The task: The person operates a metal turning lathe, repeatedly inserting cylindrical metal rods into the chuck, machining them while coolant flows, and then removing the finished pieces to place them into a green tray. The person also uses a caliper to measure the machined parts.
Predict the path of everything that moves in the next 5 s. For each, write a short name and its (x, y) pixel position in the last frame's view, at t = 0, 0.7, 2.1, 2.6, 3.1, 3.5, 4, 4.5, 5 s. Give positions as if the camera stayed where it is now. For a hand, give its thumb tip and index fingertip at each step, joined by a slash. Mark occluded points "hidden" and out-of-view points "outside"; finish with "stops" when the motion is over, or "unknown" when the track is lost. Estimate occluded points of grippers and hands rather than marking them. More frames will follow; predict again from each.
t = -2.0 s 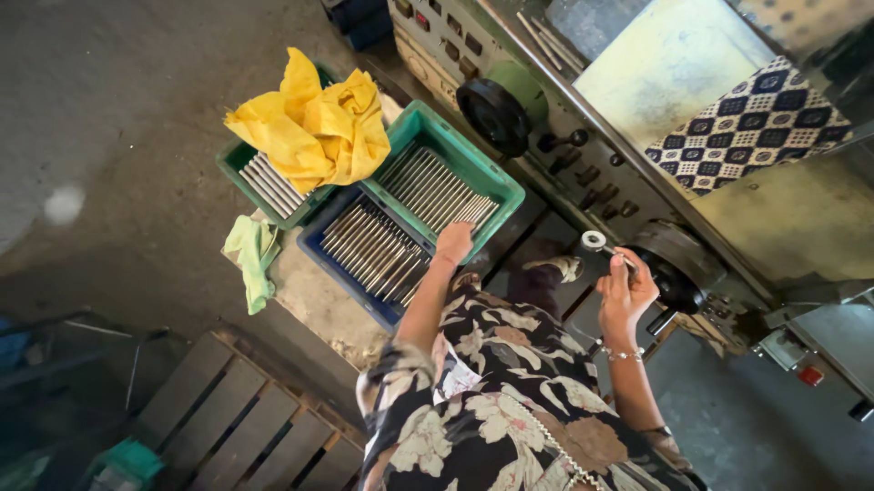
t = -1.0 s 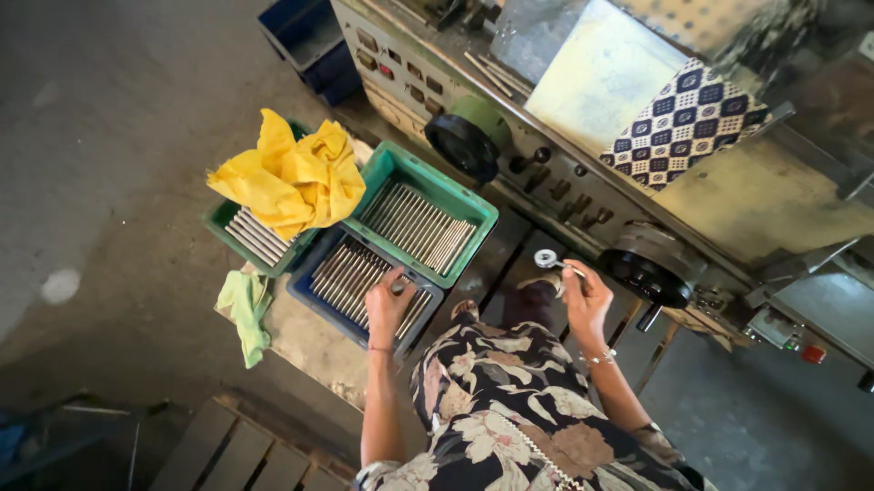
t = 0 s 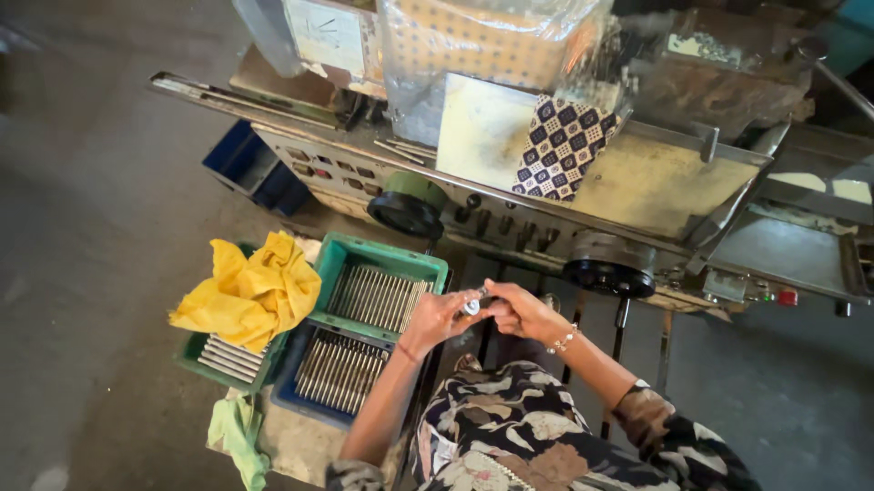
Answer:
ring-shaped metal lathe dog: (472, 303) (467, 283) (473, 301) (408, 332) (386, 316) (406, 288) (604, 72) outside outside
cylindrical metal rod: (456, 311) (458, 295) (468, 326) (413, 350) (406, 341) (413, 321) (578, 104) outside outside
long metal tailstock lever: (845, 89) (845, 89) (845, 89) (845, 89) (845, 89) (845, 89) (845, 89) outside outside
left hand: (486, 315)/(475, 293) (488, 274)/(478, 276) (490, 291)/(480, 293) (405, 295)/(409, 300) (394, 295)/(394, 301) (425, 270)/(417, 282) (618, 78)/(612, 78) outside outside
right hand: (491, 279)/(497, 299) (495, 287)/(504, 285) (508, 334)/(510, 335) (507, 311)/(522, 318) (532, 319)/(540, 333) (564, 263)/(571, 274) (828, 88)/(836, 98) outside outside

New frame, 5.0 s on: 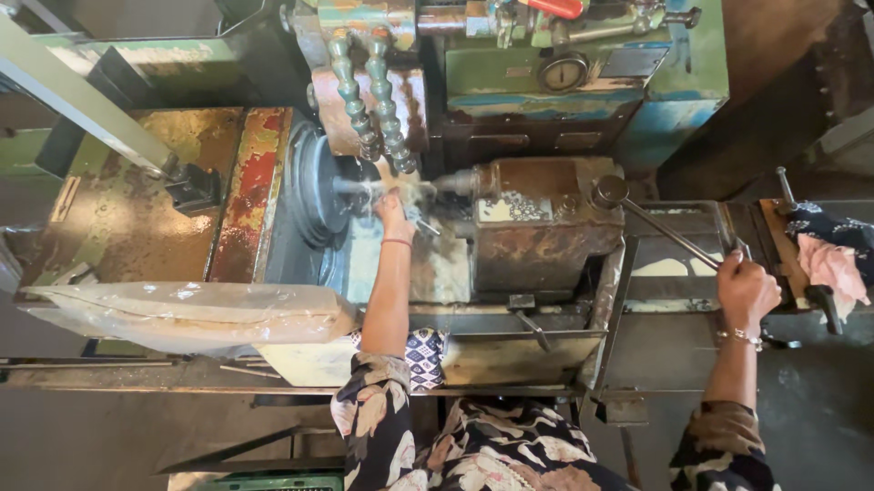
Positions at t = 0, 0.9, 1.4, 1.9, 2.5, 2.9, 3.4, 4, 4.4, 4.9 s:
ring-shaped metal lathe dog: (407, 213) (404, 209) (388, 186) (379, 172) (362, 185) (361, 186) (349, 189) stops
ring-shaped metal lathe dog: (369, 188) (369, 188) (380, 180) (380, 177) (356, 195) (355, 197) (351, 184) (297, 428) outside outside
cylindrical metal rod: (422, 224) (419, 221) (417, 206) (418, 181) (394, 185) (393, 184) (393, 187) (393, 187) hidden hidden
cylindrical metal rod: (400, 187) (396, 185) (407, 197) (410, 184) (387, 194) (386, 194) (383, 190) (308, 430) outside outside
left hand: (396, 177)/(394, 177) (395, 180)/(391, 172) (407, 172)/(392, 170) (409, 166)/(387, 159) (379, 175)/(357, 177) (378, 177)/(356, 179) (365, 174)/(354, 180) (276, 478)/(279, 483) outside outside
right hand: (737, 248)/(737, 269) (731, 251)/(732, 271) (731, 238)/(732, 252) (731, 240)/(730, 248) (715, 253)/(716, 276) (717, 261)/(718, 278) (701, 379)/(690, 394) (594, 470)/(581, 467) outside outside

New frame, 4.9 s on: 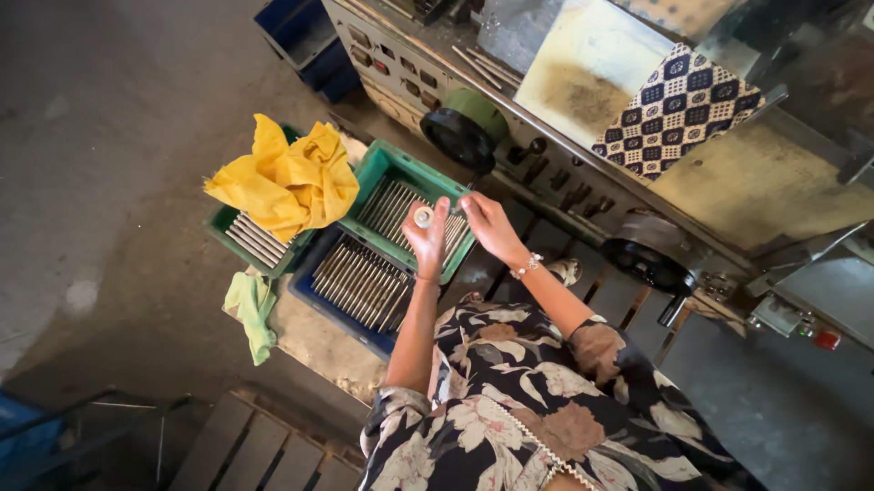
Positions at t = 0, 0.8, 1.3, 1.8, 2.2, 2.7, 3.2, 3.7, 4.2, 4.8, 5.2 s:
ring-shaped metal lathe dog: (427, 217) (425, 166) (546, 238) (558, 245) (574, 261) (586, 288) (558, 251) (563, 257) (548, 262) (560, 272) (567, 274)
cylindrical metal rod: (425, 225) (447, 219) (438, 236) (441, 243) (441, 243) (441, 243) (441, 243) (441, 243) hidden hidden hidden
cylindrical metal rod: hidden hidden hidden hidden (395, 299) (407, 315) (527, 264) (542, 276) (532, 280) (524, 309) (539, 314)
left hand: (443, 200)/(432, 223) (452, 206)/(445, 206) (420, 232)/(421, 234) (418, 233)/(422, 249) (401, 295)/(388, 289) (417, 306)/(409, 313) (534, 261)/(539, 236) (562, 270)/(558, 243) (571, 273)/(559, 256) (573, 278)/(565, 276) (590, 285)/(578, 281)
right hand: (466, 201)/(462, 211) (447, 175)/(447, 169) (561, 251)/(567, 244) (572, 259)/(576, 252) (588, 274)/(590, 267) (594, 300)/(598, 291) (580, 264)/(574, 253) (587, 277)/(585, 265) (597, 262)/(575, 278) (574, 304)/(598, 292) (583, 298)/(603, 287)

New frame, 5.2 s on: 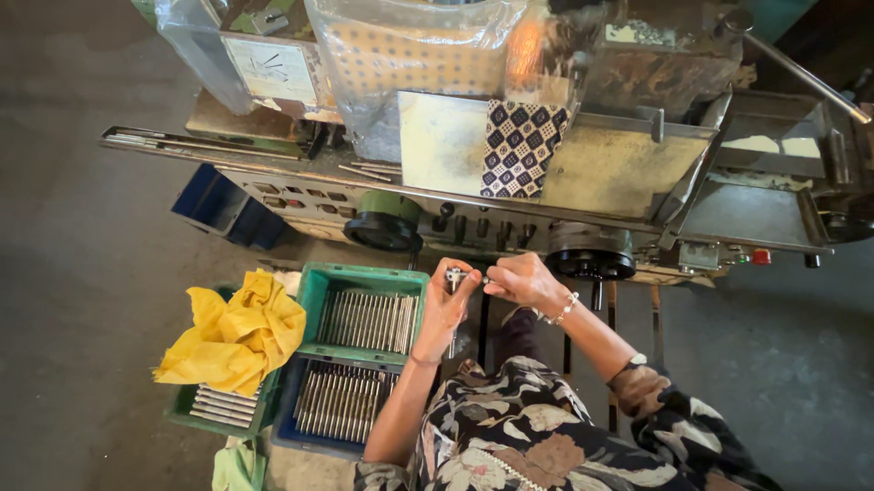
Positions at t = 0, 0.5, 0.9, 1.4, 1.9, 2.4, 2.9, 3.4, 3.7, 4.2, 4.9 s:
ring-shaped metal lathe dog: hidden hidden hidden hidden hidden hidden (498, 13) (498, 13) (498, 13) (498, 13) outside
ring-shaped metal lathe dog: (459, 276) (458, 276) (473, 293) (472, 294) (464, 296) (476, 250) (507, 140) (547, 5) (548, 5) (544, 15) outside
cylindrical metal rod: (453, 318) (447, 316) (466, 309) (458, 329) (458, 335) (460, 292) (496, 153) (566, 18) (559, 23) (555, 32) outside
long metal tailstock lever: (807, 78) (807, 78) (807, 78) (807, 78) (807, 78) (807, 78) (807, 78) (798, 46) (799, 46) (799, 40) (805, 27)
left hand: (478, 276)/(471, 278) (478, 279)/(471, 278) (494, 291)/(481, 288) (486, 300)/(480, 302) (484, 295)/(475, 300) (487, 235)/(486, 242) (545, 112)/(534, 112) outside outside outside outside
right hand: (483, 289)/(496, 275) (481, 298)/(496, 277) (497, 307)/(514, 294) (498, 355)/(509, 349) (499, 335)/(512, 342) (506, 254)/(537, 251) (802, 15)/(808, 34) outside/(867, 21) outside/(873, 20) outside/(873, 17) outside

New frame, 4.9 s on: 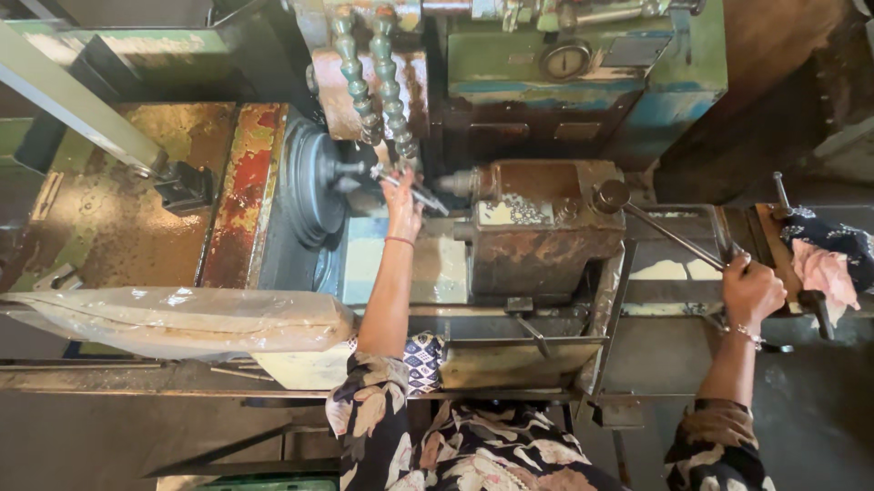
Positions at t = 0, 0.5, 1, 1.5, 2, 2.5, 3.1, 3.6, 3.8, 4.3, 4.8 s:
ring-shaped metal lathe dog: (378, 172) (376, 186) (359, 196) (353, 201) (352, 201) (374, 246) outside outside outside outside outside
ring-shaped metal lathe dog: (392, 179) (377, 180) (365, 185) (360, 187) (361, 189) (359, 194) (359, 194) hidden hidden hidden hidden
cylindrical metal rod: (408, 191) (406, 190) (390, 195) (385, 197) (384, 200) (392, 279) outside outside outside outside outside
cylindrical metal rod: (423, 198) (415, 184) (398, 186) (393, 186) (392, 189) (390, 193) (390, 193) hidden hidden hidden hidden
long metal tailstock lever: (677, 239) (678, 236) (676, 241) (670, 249) (680, 254) (674, 263) stops
left hand: (412, 168)/(398, 169) (408, 174)/(386, 172) (385, 177)/(366, 180) (374, 180)/(358, 184) (375, 180)/(363, 184) (381, 293)/(381, 299) outside outside outside outside outside
right hand: (746, 249)/(744, 265) (743, 252)/(740, 262) (740, 252)/(737, 269) (725, 270)/(724, 293) (750, 292)/(744, 300) (627, 442)/(625, 451) outside outside outside outside outside

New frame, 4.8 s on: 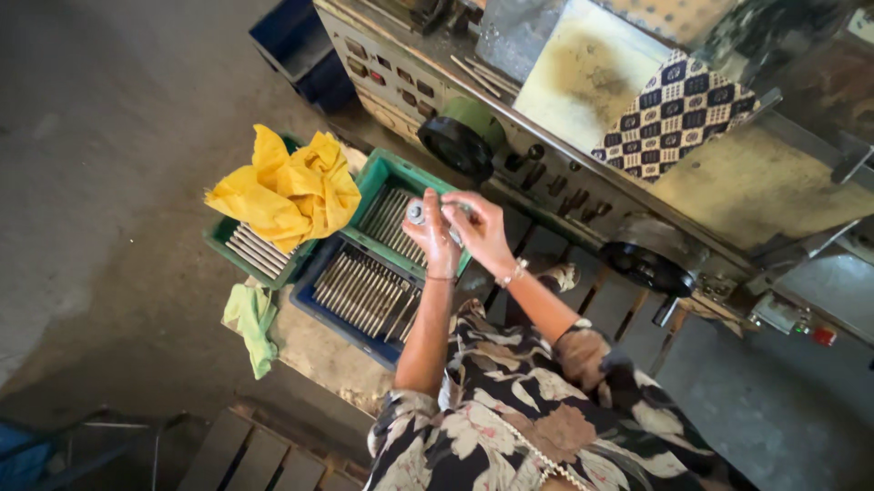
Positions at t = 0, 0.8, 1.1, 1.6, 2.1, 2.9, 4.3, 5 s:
ring-shaped metal lathe dog: (422, 211) (585, 248) (595, 255) (589, 268) (588, 282) (559, 247) (568, 265) (582, 295)
cylindrical metal rod: (434, 225) (438, 243) (438, 252) stops
cylindrical metal rod: hidden hidden hidden (407, 323) (409, 331) (537, 261) (554, 276) (557, 314)
left hand: (433, 193)/(433, 216) (436, 246)/(435, 247) (434, 252)/(434, 250) (413, 315)/(407, 315) (421, 331)/(393, 342) (550, 266)/(544, 231) (595, 269)/(583, 261) (599, 295)/(585, 284)
right hand: (451, 210)/(449, 198) (603, 260)/(602, 254) (612, 267)/(610, 262) (605, 281)/(603, 273) (601, 294)/(600, 285) (584, 260)/(577, 252) (597, 284)/(604, 282) (610, 364)/(598, 358)

